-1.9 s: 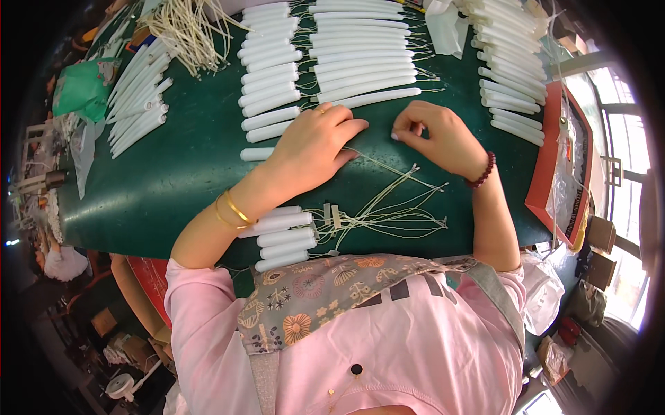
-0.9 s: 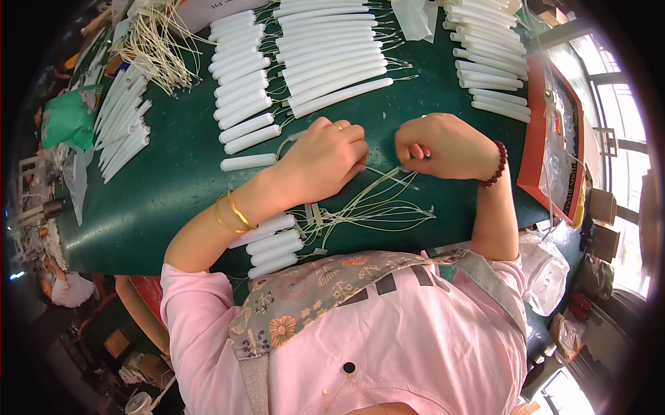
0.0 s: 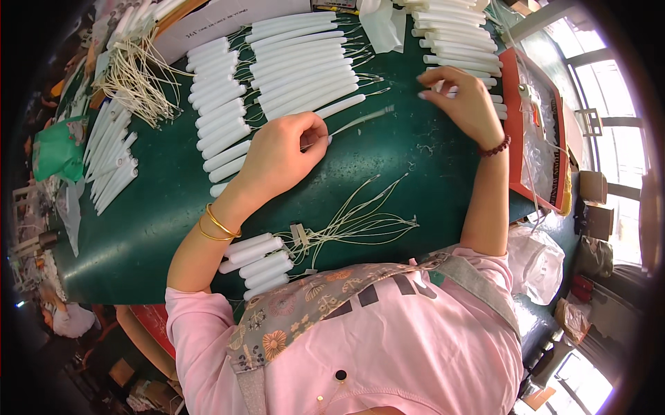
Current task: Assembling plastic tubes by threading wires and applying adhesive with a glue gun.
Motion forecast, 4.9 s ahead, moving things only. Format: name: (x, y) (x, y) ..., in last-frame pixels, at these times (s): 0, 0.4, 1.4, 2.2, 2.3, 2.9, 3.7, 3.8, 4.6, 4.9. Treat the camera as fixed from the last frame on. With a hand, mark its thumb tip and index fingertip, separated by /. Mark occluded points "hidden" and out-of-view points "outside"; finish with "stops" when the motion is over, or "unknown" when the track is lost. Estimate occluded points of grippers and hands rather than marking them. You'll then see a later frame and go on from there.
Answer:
short white tube with wires: (222, 189) (223, 187) (222, 187) (221, 188) (221, 188) (220, 190) (245, 171) (243, 169) (228, 183) (228, 183)
short white tube with wires: (248, 244) (248, 244) (248, 244) (248, 244) (248, 244) (248, 244) (248, 244) (248, 244) (265, 213) (260, 204)
short white tube with wires: (256, 250) (256, 250) (256, 250) (256, 250) (256, 250) (256, 250) (256, 250) (256, 250) (277, 258) (294, 240)
long white tapered tube: hidden (459, 66) (416, 84) (372, 134) (360, 134) (361, 133) (336, 128) stops
left hand: (326, 139)/(320, 138) (323, 131)/(318, 129) (318, 130)/(315, 125) (293, 165)/(288, 163) (293, 166)/(291, 164) (287, 163)/(288, 159) (258, 170)/(248, 158) (256, 177)/(245, 164) (273, 223)/(267, 206) (272, 212)/(263, 192)
right hand: (426, 95)/(419, 81) (466, 68)/(463, 54) (460, 67)/(455, 55) (393, 135)/(393, 121) (389, 137)/(389, 124) (393, 127)/(388, 121) (366, 122)/(371, 110) (356, 121)/(364, 112) (343, 233)/(345, 223) (344, 210)/(341, 201)

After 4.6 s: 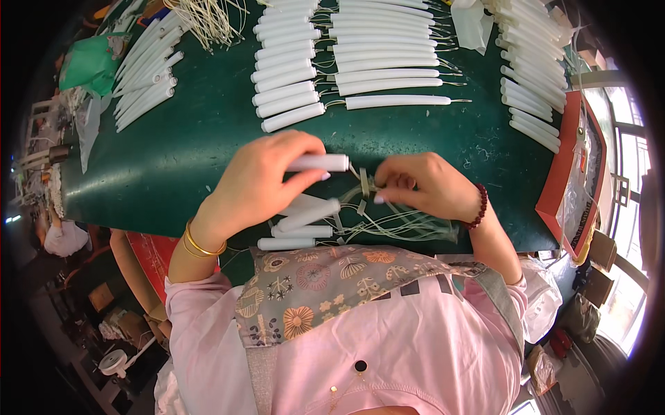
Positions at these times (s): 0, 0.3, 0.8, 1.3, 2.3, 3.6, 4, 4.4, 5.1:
short white tube with wires: (315, 163) (314, 150) (320, 171) (332, 179) (271, 136) (263, 137) (258, 136) (252, 136) (256, 139)
short white tube with wires: (310, 215) (334, 200) (337, 189) (330, 183) (318, 172) stops
long white tapered tube: hidden hidden hidden (537, 136) (537, 136) (463, 121) (422, 128) (407, 119) (413, 118)
left hand: (317, 176)/(317, 156) (322, 164)/(319, 139) (329, 191)/(326, 167) (324, 195)/(325, 170) (362, 130)/(365, 128) (364, 131)/(366, 116) (326, 138)/(325, 119) (336, 138)/(342, 128) (340, 132)/(341, 126)
right hand: (384, 209)/(388, 199) (394, 184)/(392, 175) (406, 185)/(405, 176) (432, 166)/(420, 160) (453, 135)/(442, 123) (508, 121)/(506, 108) (459, 134)/(454, 119) (452, 134)/(442, 122) (447, 130)/(442, 114)

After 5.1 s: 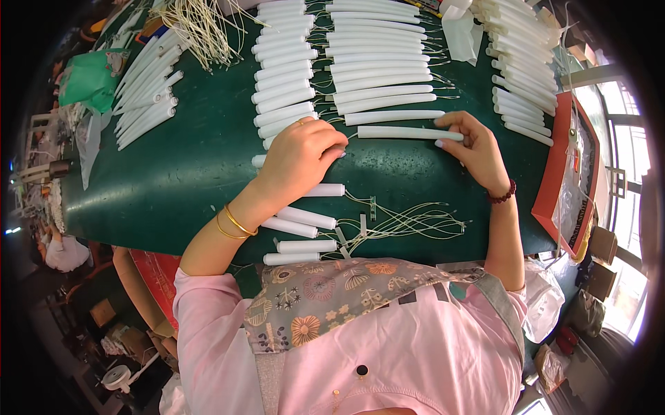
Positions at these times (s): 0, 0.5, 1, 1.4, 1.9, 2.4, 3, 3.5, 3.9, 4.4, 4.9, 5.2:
short white tube with wires: (261, 161) (261, 160) (265, 158) (268, 164) (313, 152) (295, 157) stops
short white tube with wires: (319, 190) (319, 190) (319, 190) (319, 190) (319, 190) (318, 190) (287, 185) (260, 180) (255, 183) stops
long white tapered tube: (409, 133) (414, 138) (403, 145) (408, 138) (401, 132) (399, 124) stops
long white tapered tube: hidden hidden hidden hidden hidden (531, 135) (531, 135) (531, 135) (528, 142) (500, 143) (431, 148) (423, 157)
left hand: (340, 151)/(341, 145) (337, 154)/(341, 149) (339, 149)/(342, 139) (342, 139)/(344, 127) (335, 151)/(332, 131) (319, 202)/(315, 186) (378, 169)/(387, 146) (364, 159)/(366, 153) (361, 152)/(365, 147) (355, 141)/(357, 135) (356, 179)/(362, 153) (335, 182)/(349, 162)
right hand: (442, 144)/(437, 127) (445, 142)/(440, 134) (440, 151)/(439, 138) (443, 148)/(441, 134) (436, 140)/(440, 125) (387, 211)/(396, 203) (450, 159)/(437, 139) (451, 153)/(442, 141) (520, 139)/(518, 126) (537, 157)/(540, 147) (478, 152)/(478, 145) (461, 155)/(453, 141)

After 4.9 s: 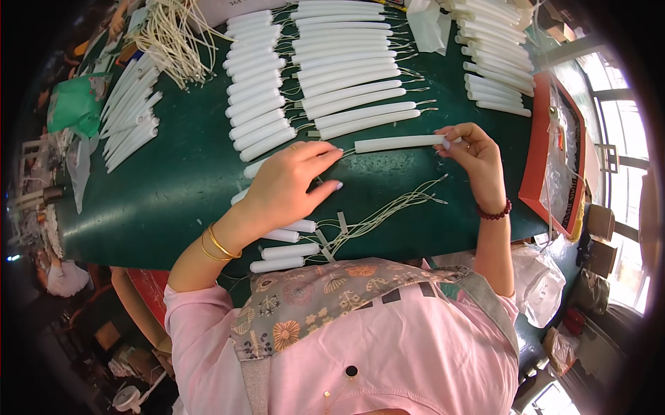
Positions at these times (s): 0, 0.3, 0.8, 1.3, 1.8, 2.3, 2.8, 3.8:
long white tapered tube: (404, 142) (397, 151) (385, 155) (387, 155) (383, 168) (381, 172) (379, 163) (383, 153)
left hand: (332, 181)/(335, 155) (312, 186)/(323, 164) (314, 180)/(319, 170) (305, 181)/(306, 170) (308, 187)/(305, 184) (307, 185)/(305, 182) (306, 182)/(309, 173) (317, 163)/(312, 164)
right hand: (454, 140)/(453, 134) (438, 146)/(428, 133) (418, 157)/(414, 143) (417, 157)/(412, 140) (420, 169)/(416, 156) (418, 173)/(412, 161) (416, 165)/(413, 149) (424, 152)/(417, 142)

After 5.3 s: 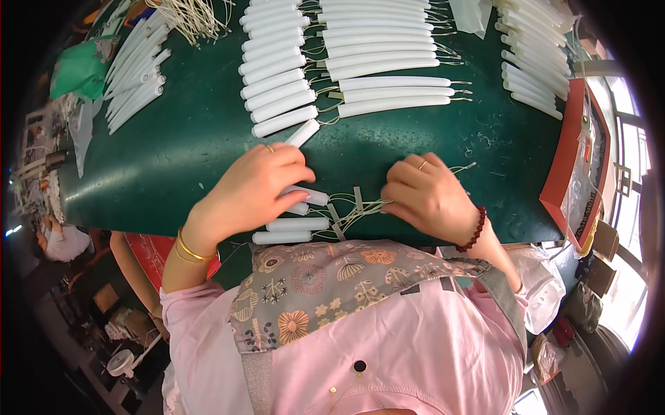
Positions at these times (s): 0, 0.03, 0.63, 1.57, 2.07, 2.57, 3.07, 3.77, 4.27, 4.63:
short white tube with wires: (306, 195) (306, 196) (302, 172) (269, 160) (268, 160) (268, 161) (294, 152) (257, 147) stops
long white tapered tube: (537, 106) (537, 106) (537, 106) (537, 106) (528, 119) (520, 134) (428, 140) (419, 137) (414, 131) (409, 140)
left hand: (308, 199)/(309, 181) (307, 203)/(308, 187) (312, 179)/(309, 164) (371, 143)/(371, 140) (369, 143)/(371, 139) (368, 140)/(373, 137) (323, 153)/(321, 127) (345, 150)/(343, 146) (344, 146)/(340, 145) (338, 149)/(340, 145)
right hand: (394, 206)/(400, 196) (392, 213)/(399, 204) (408, 185)/(402, 172) (463, 126)/(445, 123) (521, 117)/(519, 101) (564, 145)/(566, 132) (468, 149)/(469, 128) (461, 157)/(456, 132) (453, 148)/(448, 135) (456, 130)/(451, 125)

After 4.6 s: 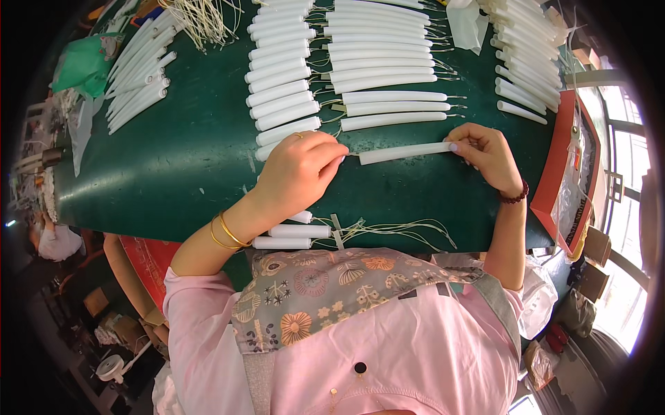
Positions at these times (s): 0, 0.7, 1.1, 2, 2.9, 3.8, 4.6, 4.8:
short white tube with wires: (266, 153) (307, 157) (296, 154) stops
short white tube with wires: (298, 217) (298, 217) (294, 215) (307, 184) (289, 189) (260, 187) (262, 189) (274, 190)
long white tapered tube: (407, 151) (397, 136) (398, 130) stops
long white tapered tube: (522, 112) (522, 112) (522, 112) (522, 112) (522, 112) (522, 112) (517, 115) (498, 126)
left hand: (340, 158)/(342, 154) (303, 170)/(303, 157) (300, 227)/(306, 207) (311, 195)/(312, 173) (288, 197)/(292, 179) (357, 168)/(359, 163) (359, 179)/(359, 163) (405, 192)/(406, 178)
right hand: (452, 143)/(448, 138) (435, 145)/(444, 132) (397, 218)/(403, 211) (415, 192)/(406, 174) (436, 192)/(431, 185) (453, 152)/(451, 147) (516, 120)/(513, 104) (503, 132)/(499, 116)

